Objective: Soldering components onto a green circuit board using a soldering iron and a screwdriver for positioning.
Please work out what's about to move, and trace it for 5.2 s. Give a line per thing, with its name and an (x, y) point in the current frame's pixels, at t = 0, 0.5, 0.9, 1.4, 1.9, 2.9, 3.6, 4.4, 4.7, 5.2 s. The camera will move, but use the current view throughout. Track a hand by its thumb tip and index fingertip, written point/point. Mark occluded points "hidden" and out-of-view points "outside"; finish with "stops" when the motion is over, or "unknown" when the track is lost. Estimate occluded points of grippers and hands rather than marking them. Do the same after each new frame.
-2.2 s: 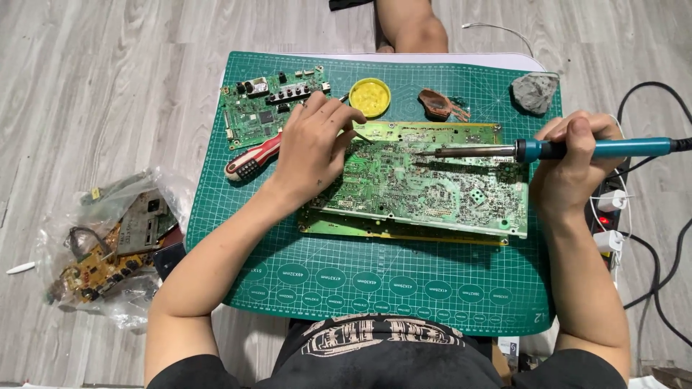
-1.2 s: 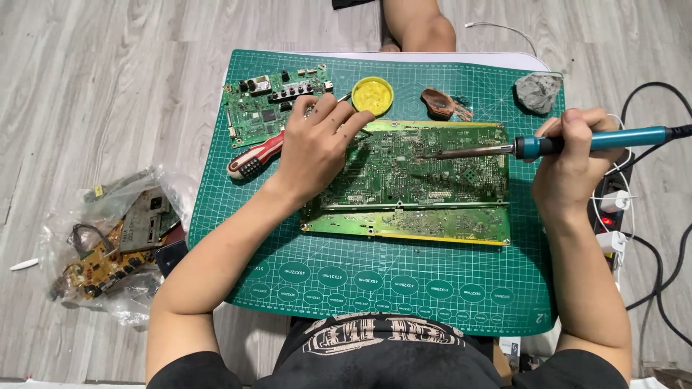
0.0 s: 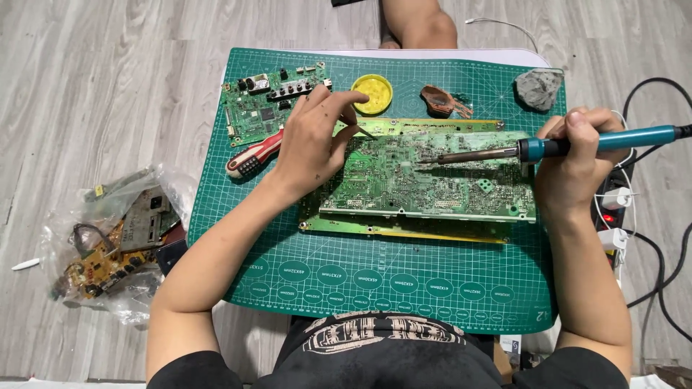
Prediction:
teal-handled soldering iron: (549, 148) (546, 148) (546, 149) (546, 149) (531, 151) (525, 153) stops
large green circuit board with silver edge: (429, 176) (419, 178) stops
left hand: (347, 127)/(365, 97) (357, 126)/(368, 108) (354, 123)/(370, 114) (350, 123)/(368, 121) (355, 124)/(365, 125) (354, 126)/(362, 130) (356, 129)/(364, 130) (354, 128)/(362, 132) (356, 129)/(362, 131) (362, 131)/(364, 128)
right hand: (576, 118)/(578, 127) (571, 116)/(576, 132) (571, 117)/(576, 128) (569, 118)/(575, 132) (545, 121)/(549, 140) (539, 124)/(544, 140) (540, 124)/(543, 143) (539, 127)/(540, 146) (542, 125)/(545, 144) (538, 128)/(539, 148)

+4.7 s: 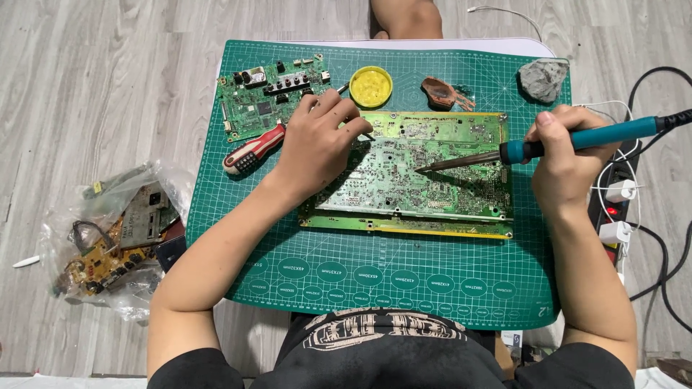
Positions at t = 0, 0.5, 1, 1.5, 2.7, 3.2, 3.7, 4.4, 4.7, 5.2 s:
teal-handled soldering iron: (533, 149) (529, 152) (534, 153) (536, 153) (549, 150) (558, 146) (564, 143) (524, 163) (519, 174) (521, 178)
metal tweezers: (365, 135) (368, 137) (373, 135) (377, 132) (383, 146) (375, 149) (373, 149) (366, 143) (372, 135) (378, 151)
left hand: (355, 124)/(362, 126) (361, 126)/(363, 123) (362, 123)/(368, 123) (362, 119)/(371, 117) (366, 135)/(392, 131) (364, 137)/(386, 132) (351, 132)/(381, 126) (359, 137)/(379, 121) (365, 138)/(386, 101) (363, 147)/(391, 130)
right hand: (546, 118)/(549, 137) (542, 121)/(543, 141) (548, 121)/(554, 144) (551, 120)/(555, 143) (571, 113)/(570, 139) (590, 104)/(584, 130) (596, 101)/(590, 127) (539, 139)/(541, 153) (520, 149)/(535, 169) (527, 153)/(537, 172)

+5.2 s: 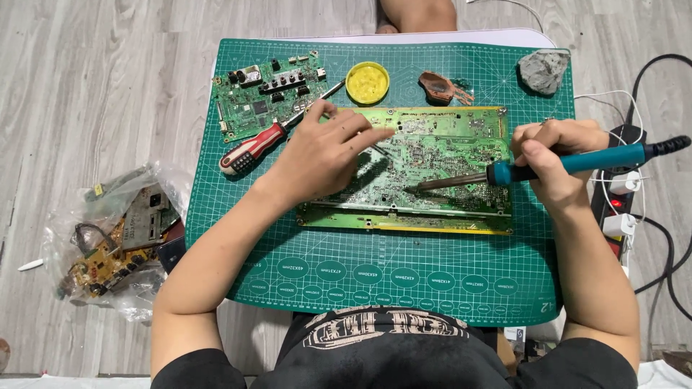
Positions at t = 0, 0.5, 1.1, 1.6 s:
teal-handled soldering iron: (521, 172) (521, 173) (511, 187) (517, 185)
metal tweezers: (374, 148) (375, 185) stops
left hand: (359, 144)/(387, 126) (364, 183)/(369, 173) (362, 181)/(373, 174) (365, 180)/(378, 172)
right hand: (527, 146)/(537, 165) (527, 147)/(538, 167) (506, 172)/(512, 185) (520, 167)/(521, 182)

